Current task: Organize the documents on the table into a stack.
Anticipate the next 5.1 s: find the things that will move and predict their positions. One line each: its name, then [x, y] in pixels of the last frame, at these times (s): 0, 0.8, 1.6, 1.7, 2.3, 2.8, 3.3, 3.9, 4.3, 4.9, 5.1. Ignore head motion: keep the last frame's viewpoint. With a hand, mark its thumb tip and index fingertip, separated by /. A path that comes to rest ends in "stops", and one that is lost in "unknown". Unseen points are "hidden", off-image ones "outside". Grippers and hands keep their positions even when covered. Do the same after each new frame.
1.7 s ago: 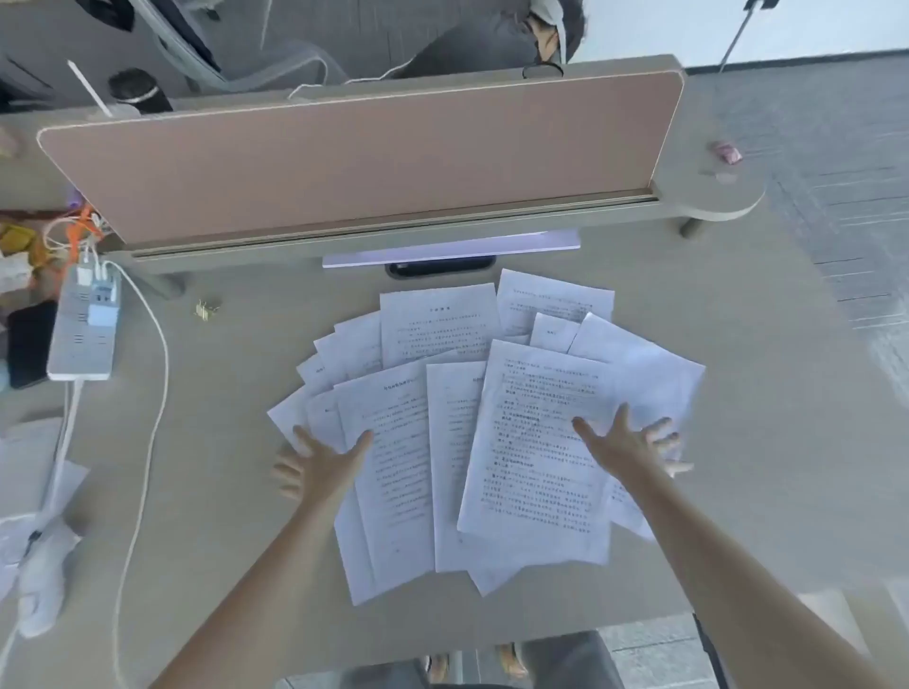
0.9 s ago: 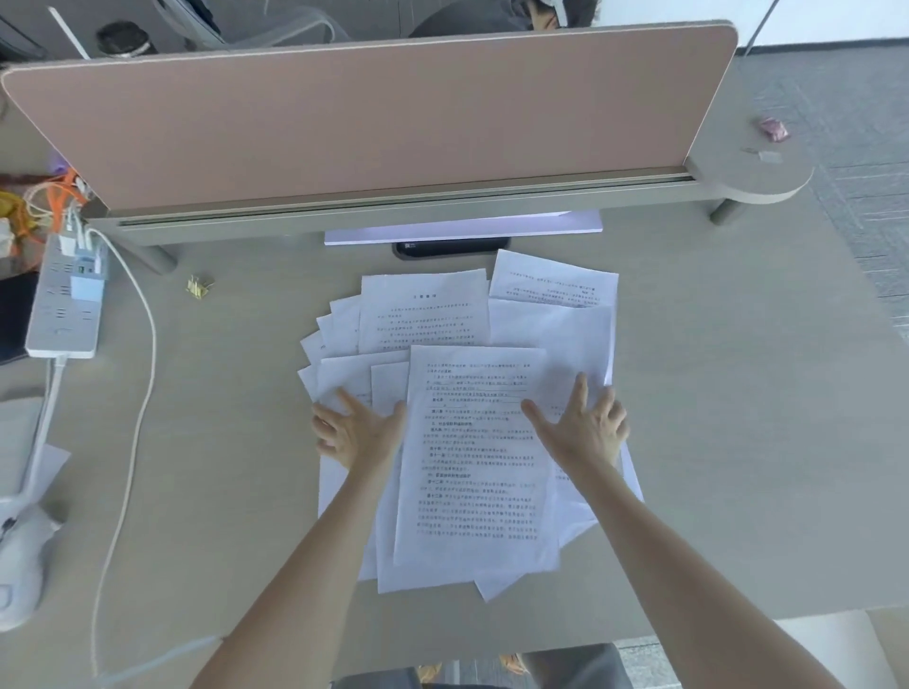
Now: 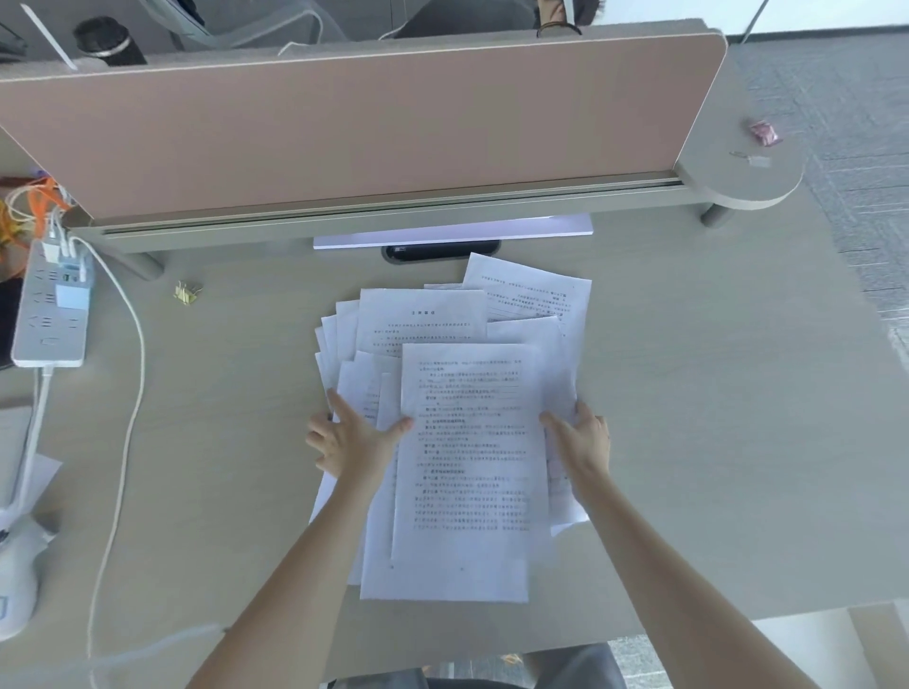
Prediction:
stack of printed white documents: [457, 429] [464, 426] [441, 454] [442, 465] [437, 427] [434, 418] [429, 414] [394, 415] [404, 418] [386, 360] [400, 394]
left hand: [416, 420]/[331, 395] [386, 385]/[367, 391] [370, 413]/[365, 396] [364, 420]/[362, 398] [375, 371]/[342, 352] [387, 414]/[386, 392] [375, 450]/[364, 393] [343, 449]/[322, 402] [351, 450]/[330, 427] [332, 430]/[305, 407] [342, 439]/[325, 383]
right hand: [544, 416]/[553, 407] [575, 404]/[565, 407] [535, 425]/[528, 442] [531, 433]/[528, 447] [514, 391]/[515, 411] [485, 396]/[496, 397] [497, 413]/[512, 377] [472, 419]/[509, 366] [475, 423]/[510, 357] [502, 396]/[564, 315] [484, 411]/[537, 324]

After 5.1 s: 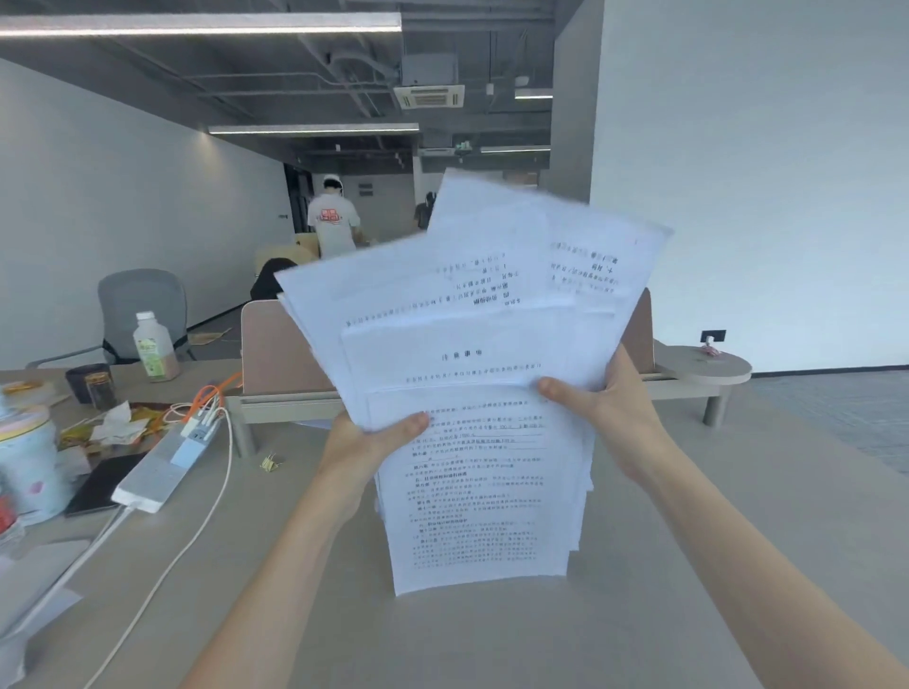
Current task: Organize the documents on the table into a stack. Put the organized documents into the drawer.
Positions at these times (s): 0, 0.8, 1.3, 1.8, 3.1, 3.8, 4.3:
stack of printed white documents: [476, 386] [490, 447] [493, 422] [491, 429] [496, 456] [557, 509] outside
left hand: [429, 422]/[420, 393] [456, 455]/[453, 437] [451, 435]/[446, 421] [453, 435]/[453, 428] [469, 481]/[466, 476] [509, 500]/[524, 511] outside
right hand: [538, 387]/[564, 333] [532, 421]/[557, 385] [530, 422]/[546, 398] [536, 400]/[549, 386] [548, 450]/[548, 434] [636, 510]/[609, 503] outside

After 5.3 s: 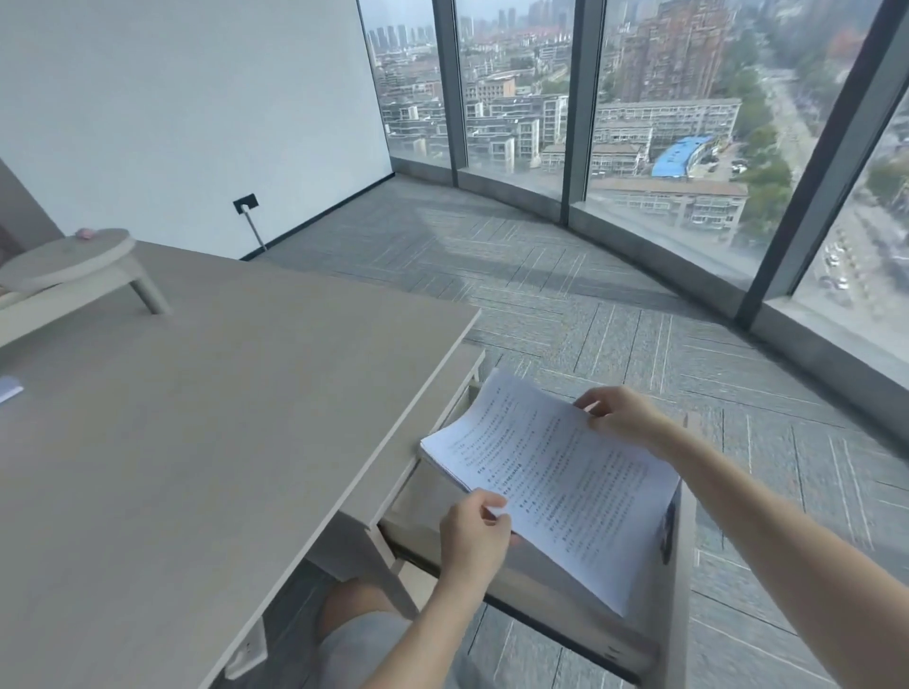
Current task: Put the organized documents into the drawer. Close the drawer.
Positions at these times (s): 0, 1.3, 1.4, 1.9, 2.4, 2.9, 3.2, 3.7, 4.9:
stack of printed white documents: [557, 480] [536, 511] [536, 511] [536, 511] [536, 511] [536, 511] [536, 511] [536, 511] hidden
light wooden desk drawer: [547, 554] [547, 554] [547, 554] [537, 537] [530, 526] [482, 507] [469, 498] [454, 484] [434, 456]
left hand: [500, 516]/[508, 505] [500, 530]/[492, 539] [495, 503]/[487, 513] [436, 411]/[424, 361] [427, 386]/[427, 350] stops
right hand: [598, 425]/[575, 416] [587, 446]/[572, 445] [589, 440]/[577, 441] [674, 478]/[707, 437] [681, 485]/[680, 508] [592, 450]/[610, 434] [571, 434]/[553, 441] [511, 427]/[525, 413] [449, 415]/[469, 402]

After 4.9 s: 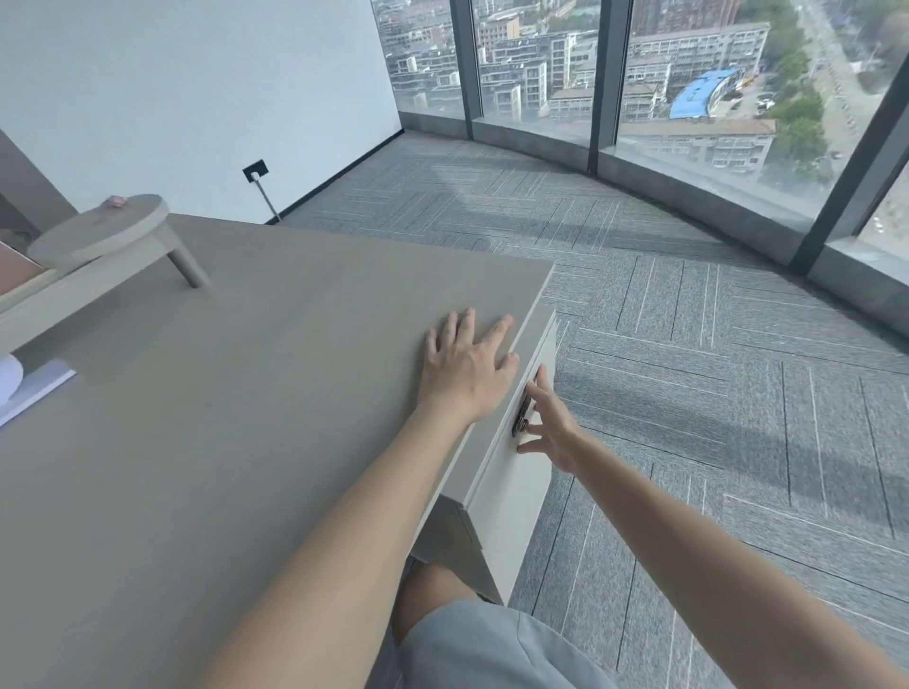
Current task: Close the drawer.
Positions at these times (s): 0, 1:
left hand: [509, 353]/[504, 313] [506, 363]/[498, 336]
right hand: [525, 381]/[541, 366] [536, 356]/[534, 338]

